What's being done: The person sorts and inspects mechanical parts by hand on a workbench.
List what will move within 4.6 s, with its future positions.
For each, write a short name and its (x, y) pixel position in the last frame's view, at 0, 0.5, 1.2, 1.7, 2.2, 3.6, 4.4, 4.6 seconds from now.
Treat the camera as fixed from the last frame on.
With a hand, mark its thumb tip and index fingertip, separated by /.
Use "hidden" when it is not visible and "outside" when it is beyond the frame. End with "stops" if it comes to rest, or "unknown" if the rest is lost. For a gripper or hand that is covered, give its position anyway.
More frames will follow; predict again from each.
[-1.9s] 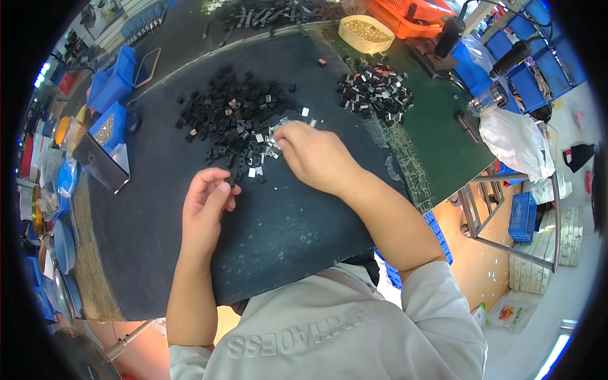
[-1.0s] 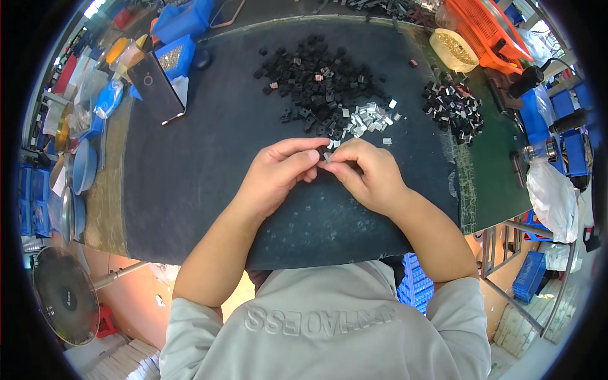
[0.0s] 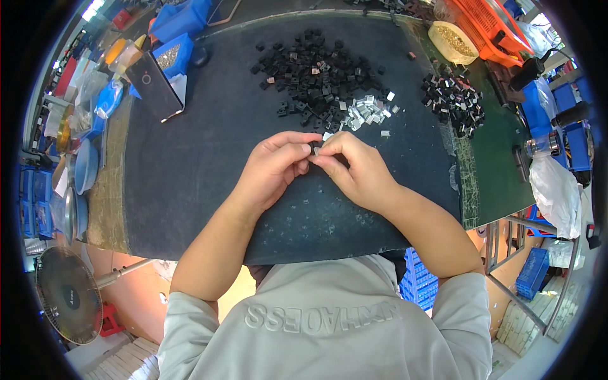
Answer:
small black plastic piece: (313, 147) (314, 149) (323, 165) (333, 147) (327, 147) (326, 156) (464, 82) hidden
small silver metal clip: (317, 151) (318, 151) (323, 172) (338, 146) (333, 149) (331, 156) (464, 79) hidden
left hand: (304, 146)/(318, 137) (307, 147)/(320, 138) (316, 163)/(324, 124) (321, 165)/(326, 140) (314, 154)/(315, 138) unknown
right hand: (318, 162)/(325, 155) (320, 163)/(326, 157) (317, 185)/(308, 150) (328, 158)/(322, 141) (327, 162)/(324, 135) (328, 166)/(330, 146) (456, 77)/(467, 77) (422, 90)/(424, 86)

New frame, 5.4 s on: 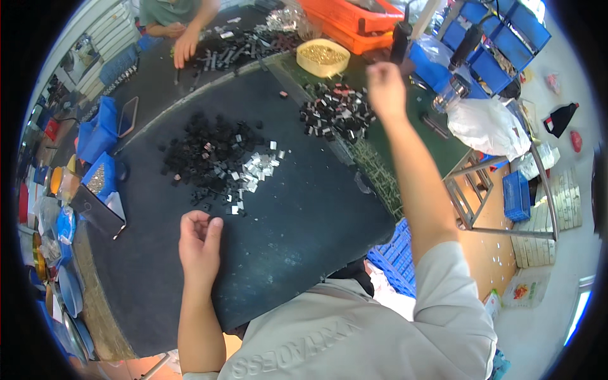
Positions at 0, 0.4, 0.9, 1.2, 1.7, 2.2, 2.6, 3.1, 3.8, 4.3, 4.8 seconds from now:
small black plastic piece: hidden (230, 222) (225, 217) (225, 219) (230, 217) (230, 214) (232, 216) (235, 218) (231, 208) hidden hidden
small silver metal clip: hidden hidden (219, 210) (219, 214) (227, 214) (233, 212) (231, 212) (234, 216) (233, 206) hidden hidden
left hand: (217, 221)/(209, 218) (236, 224)/(229, 217) (217, 221)/(222, 208) (213, 221)/(220, 209) (220, 216)/(227, 210) (219, 212)/(229, 207) (223, 214)/(233, 209) (222, 217)/(231, 200) (228, 222)/(231, 210) (238, 231)/(238, 212) (242, 234)/(235, 225)
right hand: (371, 68)/(376, 68) (375, 87)/(379, 88) (225, 208)/(221, 201) (228, 219)/(222, 213) (234, 219)/(228, 212) (235, 215)/(232, 210) (234, 219)/(230, 212) (235, 229)/(228, 215) (239, 213)/(235, 199) (441, 200)/(366, 206) (494, 320)/(433, 367)

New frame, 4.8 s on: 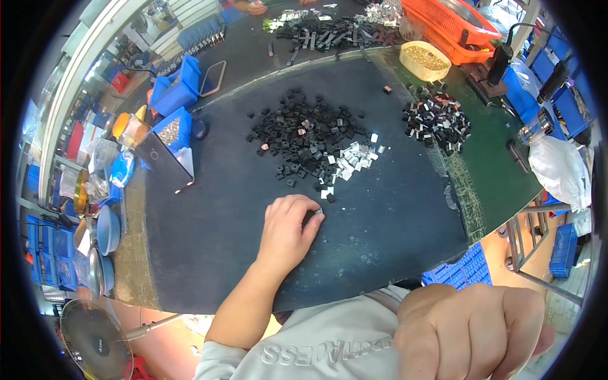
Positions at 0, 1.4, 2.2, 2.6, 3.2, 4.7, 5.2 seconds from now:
small black plastic piece: (314, 212) (296, 191) (299, 202) (302, 207) (309, 205) (406, 111) hidden
small silver metal clip: hidden (321, 177) (301, 201) (304, 206) (314, 204) hidden hidden
left hand: (318, 217)/(314, 207) (292, 192)/(297, 186) (289, 199)/(297, 192) (293, 203)/(297, 180) (289, 208)/(305, 183) (166, 379)/(185, 269) (451, 359)/(460, 347)
right hand: (553, 343)/outside (324, 185)/(315, 172) (308, 205)/(296, 197) (308, 210)/(303, 197) (318, 210)/(317, 202) (405, 116)/(408, 103) (365, 140)/(368, 125)

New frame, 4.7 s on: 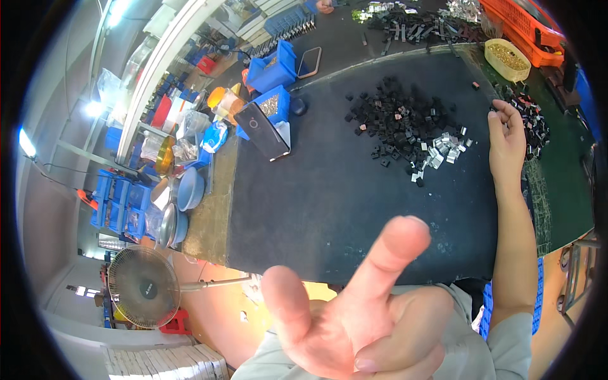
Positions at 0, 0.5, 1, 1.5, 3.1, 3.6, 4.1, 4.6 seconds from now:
small black plastic piece: hidden hidden hidden (405, 169) (399, 174) (394, 177) (503, 113) hidden
small silver metal clip: hidden hidden hidden (439, 175) (406, 176) (396, 177) hidden hidden
left hand: (238, 290)/(320, 167) (489, 365)/(502, 352) (387, 205)/(390, 180) (407, 173)/(401, 163) (385, 169)/(402, 173) (391, 174)/(397, 162) (378, 168)/(379, 156) (392, 182)/(395, 172)
right hand: (492, 114)/(494, 101) (455, 133)/(459, 120) (439, 166)/(438, 164) (445, 173)/(444, 169) (409, 184)/(412, 178) (401, 186)/(402, 175) (498, 118)/(507, 111) (437, 171)/(435, 161)

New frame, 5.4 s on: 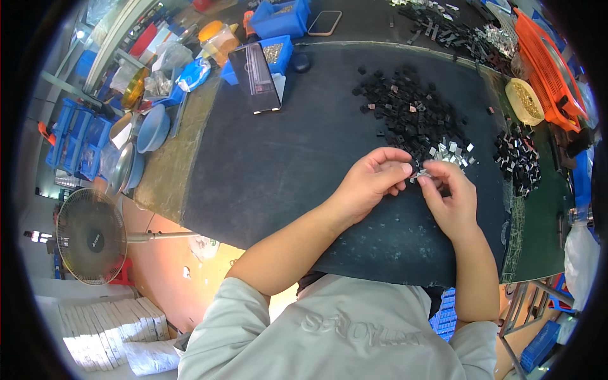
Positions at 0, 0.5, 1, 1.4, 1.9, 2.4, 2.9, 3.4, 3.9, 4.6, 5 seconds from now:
small black plastic piece: (414, 167) (411, 170) (406, 169) (409, 172) (407, 179) (409, 176) hidden hidden hidden hidden hidden
small silver metal clip: (423, 172) (413, 175) (410, 173) (410, 173) (410, 179) (411, 176) hidden hidden hidden hidden hidden
small black plastic piece: hidden hidden hidden hidden hidden hidden (382, 157) (397, 163) (400, 163) (434, 155) hidden
small silver metal clip: hidden hidden hidden hidden hidden hidden hidden hidden (408, 166) (436, 154) hidden
left hand: (407, 165)/(409, 160) (406, 164)/(409, 160) (400, 164)/(404, 160) (403, 168)/(410, 163) (403, 173)/(410, 158) (402, 171)/(411, 161) (384, 160)/(383, 151) (396, 167)/(399, 161) (393, 157)/(401, 156) (387, 159)/(391, 137) (381, 155)/(385, 144)
right hand: (422, 178)/(424, 167) (413, 184)/(417, 175) (409, 181)/(417, 176) (408, 181)/(416, 172) (407, 188)/(413, 175) (411, 184)/(416, 172) (489, 145)/(491, 141) (416, 165)/(422, 160) (411, 176)/(418, 169) (432, 163)/(440, 152) (483, 142)/(491, 137)

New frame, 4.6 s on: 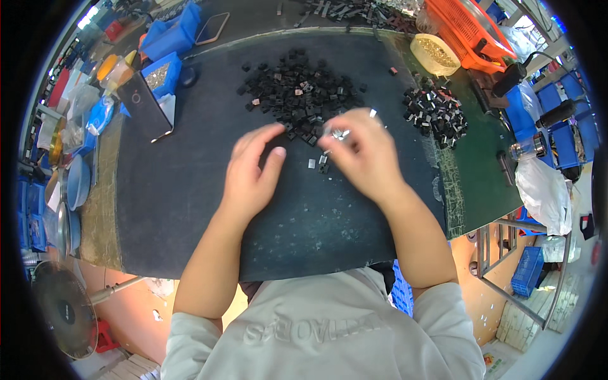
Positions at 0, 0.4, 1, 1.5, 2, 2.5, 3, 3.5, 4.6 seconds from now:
small black plastic piece: hidden (279, 142) (287, 152) (290, 149) (296, 158) (306, 152) hidden hidden hidden
small silver metal clip: hidden hidden (340, 131) (320, 148) (303, 160) (310, 150) hidden hidden hidden
small black plastic piece: hidden hidden hidden hidden hidden hidden (311, 158) (291, 158) (297, 154)
small silver metal clip: hidden hidden hidden hidden hidden hidden hidden (327, 138) (305, 156)
left hand: (278, 152)/(278, 128) (274, 149)/(276, 137) (291, 161)/(286, 138) (288, 153)/(294, 143) (288, 156)/(295, 147) (290, 162)/(291, 138) (307, 165)/(308, 149) (295, 165)/(292, 151) (289, 156)/(295, 144)
right hand: (326, 142)/(333, 128) (385, 105)/(395, 97) (344, 128)/(341, 123) (326, 150)/(321, 143) (304, 169)/(309, 161) (311, 158)/(313, 143) (375, 118)/(374, 110) (332, 142)/(325, 129) (309, 164)/(309, 153)

